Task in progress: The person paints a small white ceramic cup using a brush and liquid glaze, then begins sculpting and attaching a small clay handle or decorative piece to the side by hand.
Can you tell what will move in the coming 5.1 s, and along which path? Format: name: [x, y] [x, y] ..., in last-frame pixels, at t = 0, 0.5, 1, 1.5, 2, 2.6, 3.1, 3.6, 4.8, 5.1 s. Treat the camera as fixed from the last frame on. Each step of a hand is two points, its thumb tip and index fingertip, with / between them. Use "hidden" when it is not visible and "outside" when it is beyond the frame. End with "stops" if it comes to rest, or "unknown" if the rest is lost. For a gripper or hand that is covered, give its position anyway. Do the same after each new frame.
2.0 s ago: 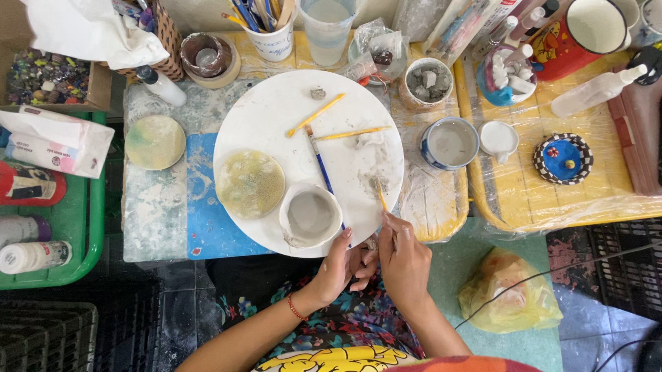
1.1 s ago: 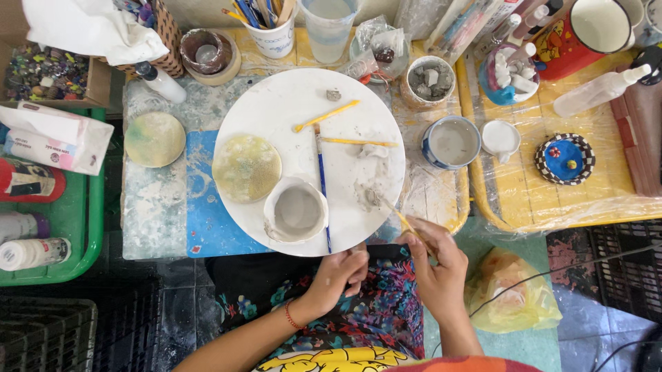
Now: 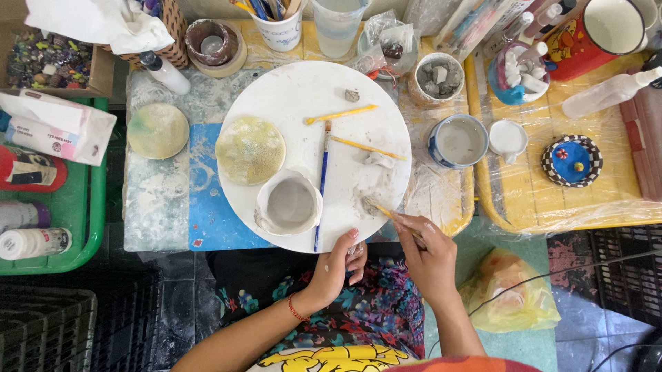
yellow sculpting tool: [388, 213] [389, 215] [389, 217] [386, 216] [386, 217] [394, 222] [385, 222] [381, 227] [383, 218] [397, 222]
left hand: [354, 232]/[349, 255] [351, 232]/[348, 255] [353, 233]/[352, 255] [352, 232]/[352, 254] [361, 226]/[370, 255] [360, 231]/[367, 257] [357, 235]/[362, 257] [361, 235]/[366, 254] [358, 235]/[362, 257] [359, 235]/[361, 257]
right hand: [400, 227]/[401, 218] [403, 231]/[402, 223] [400, 232]/[400, 225] [398, 233]/[394, 219] [406, 245]/[394, 219] [421, 243]/[419, 233] [402, 240]/[401, 235] [397, 237]/[396, 236] [397, 234]/[396, 228] [412, 237]/[409, 229]

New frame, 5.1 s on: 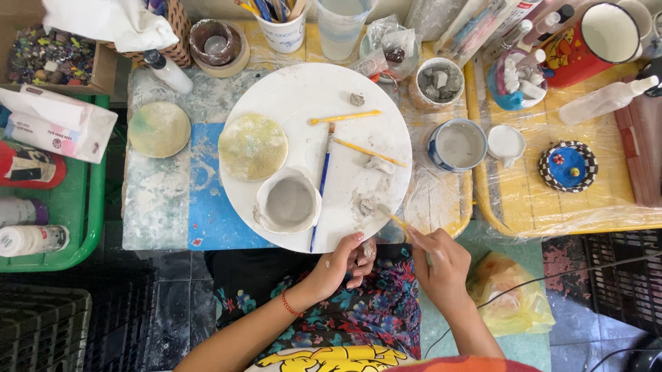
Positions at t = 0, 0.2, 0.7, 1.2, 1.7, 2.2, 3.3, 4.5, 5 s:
small white clay cup: [288, 202] [288, 202] [288, 202] [288, 202] [290, 209] [306, 240] [299, 245] [305, 238] [322, 286]
yellow sculpting tool: [399, 222] [385, 221] [414, 219] [407, 222] [397, 221] [387, 259] [350, 263] [405, 225] [391, 241]
left hand: [361, 234]/[363, 257] [362, 235]/[364, 259] [394, 298]/[399, 300] [335, 282]/[269, 265] [322, 220]/[239, 188] [334, 276]/[249, 183] [342, 249]/[228, 253] [320, 282]/[280, 179] [312, 336]/[319, 200]
right hand: [414, 237]/[411, 230] [402, 237]/[399, 230] [432, 232]/[425, 227] [420, 233]/[415, 223] [406, 236]/[404, 217] [400, 257]/[404, 251] [364, 270]/[372, 246] [407, 229]/[400, 218] [377, 235]/[375, 231]

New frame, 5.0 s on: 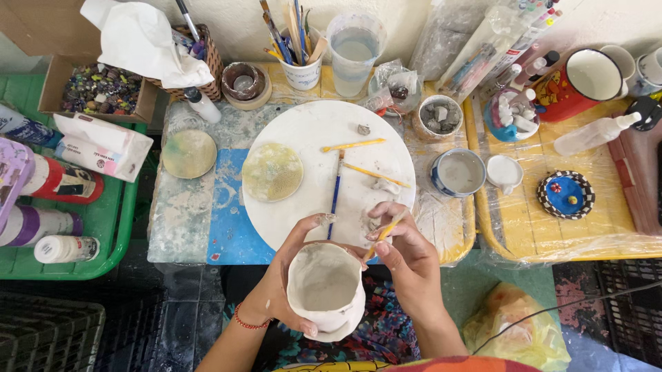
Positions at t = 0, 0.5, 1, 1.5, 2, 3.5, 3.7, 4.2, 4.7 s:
small white clay cup: [326, 288] [338, 297] [340, 297] [343, 298] [299, 227] [325, 257] [321, 255] [322, 252] [314, 249]
yellow sculpting tool: [384, 236] [377, 253] [381, 251] [386, 248] [299, 166] stops
left hand: [315, 330]/[325, 214] [325, 342]/[337, 217] [331, 344]/[329, 214] [335, 344]/[331, 219] [308, 255]/[264, 171] [355, 290]/[279, 205] [359, 279]/[276, 218] [350, 281]/[317, 214] [345, 280]/[255, 226]
right hand: [375, 244]/[374, 241] [385, 248]/[389, 237] [391, 249]/[400, 242] [418, 229]/[433, 231] [397, 224]/[401, 211] [379, 254]/[372, 237] [377, 262]/[364, 237] [374, 269]/[365, 234] [370, 274]/[361, 233]

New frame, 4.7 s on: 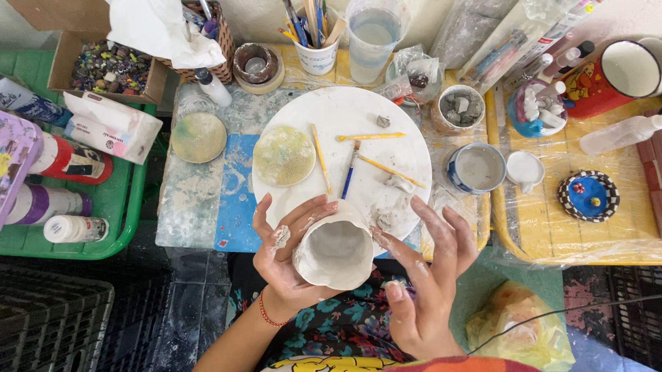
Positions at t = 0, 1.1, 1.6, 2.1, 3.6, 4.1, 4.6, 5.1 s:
small white clay cup: [335, 249] [332, 254] [328, 251] [323, 241] [333, 237] [328, 234] [327, 234] [332, 237]
left hand: [362, 280]/[274, 222] [365, 280]/[273, 231] [355, 286]/[269, 231] [360, 271]/[278, 197] [320, 251]/[328, 188] [314, 248]/[323, 186] [314, 247]/[319, 183] [323, 252]/[323, 187]
right hand: [392, 277]/[382, 231] [405, 284]/[386, 225] [395, 293]/[371, 241] [406, 268]/[399, 235] [386, 228]/[393, 217] [376, 251]/[385, 222] [376, 248]/[388, 227] [445, 219]/[454, 208]

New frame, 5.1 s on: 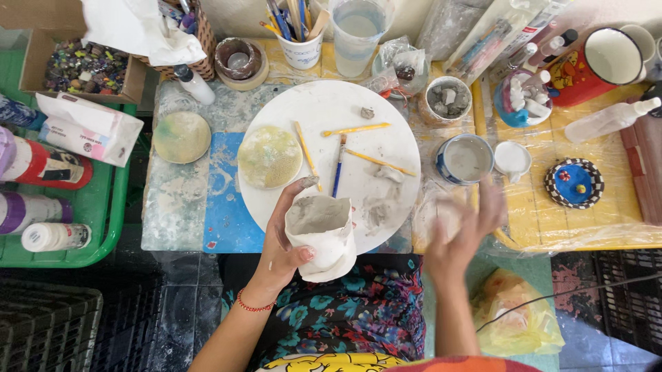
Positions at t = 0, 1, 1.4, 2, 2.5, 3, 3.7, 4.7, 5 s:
small white clay cup: [322, 235] [331, 240] [330, 246] [338, 260] [342, 269] [345, 273] [352, 284] [356, 268] [361, 262]
left hand: [312, 252]/[310, 184] [333, 271]/[319, 188] [333, 284]/[312, 190] [350, 310]/[311, 201] [354, 322]/[317, 208] [345, 318]/[335, 204] [336, 335]/[352, 213] [367, 283]/[337, 242] [354, 272]/[352, 260]
right hand: [435, 211]/[444, 199] [365, 292]/[362, 247] [368, 299]/[366, 250] [396, 308]/[376, 264] [376, 279]/[381, 271] [375, 302]/[374, 275] [396, 327]/[388, 296] [401, 268]/[418, 259] [383, 247]/[407, 229]

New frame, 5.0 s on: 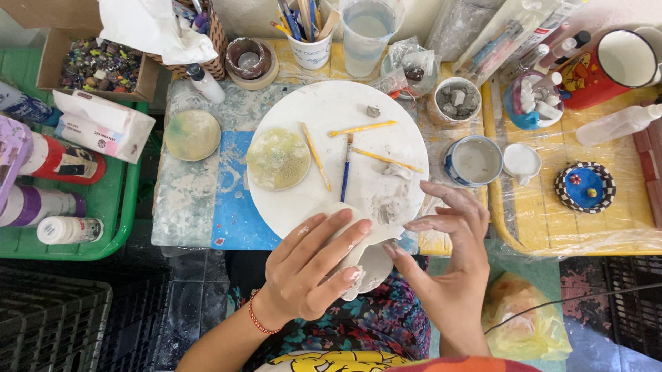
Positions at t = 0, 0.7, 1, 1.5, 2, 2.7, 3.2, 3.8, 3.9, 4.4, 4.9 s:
small white clay cup: [367, 260] [363, 246] [363, 246] [361, 244] [352, 246] [341, 257] [350, 267] [352, 271] [352, 271] [354, 273] [355, 278]
left hand: [359, 270]/[358, 258] [361, 254]/[357, 245] [361, 254]/[358, 245] [356, 252]/[356, 243] [359, 269]/[341, 211] [327, 289]/[346, 188] [337, 294]/[362, 203] [337, 290]/[369, 208] [343, 291]/[369, 208] [334, 286]/[377, 212] [333, 291]/[384, 219]
right hand: [389, 246]/[413, 229] [389, 241]/[401, 227] [387, 237]/[398, 229] [390, 241]/[398, 227] [407, 239]/[412, 230] [379, 290]/[389, 259] [371, 290]/[383, 273] [373, 287]/[389, 272] [372, 284]/[387, 271] [378, 289]/[388, 274] [385, 297]/[390, 282]

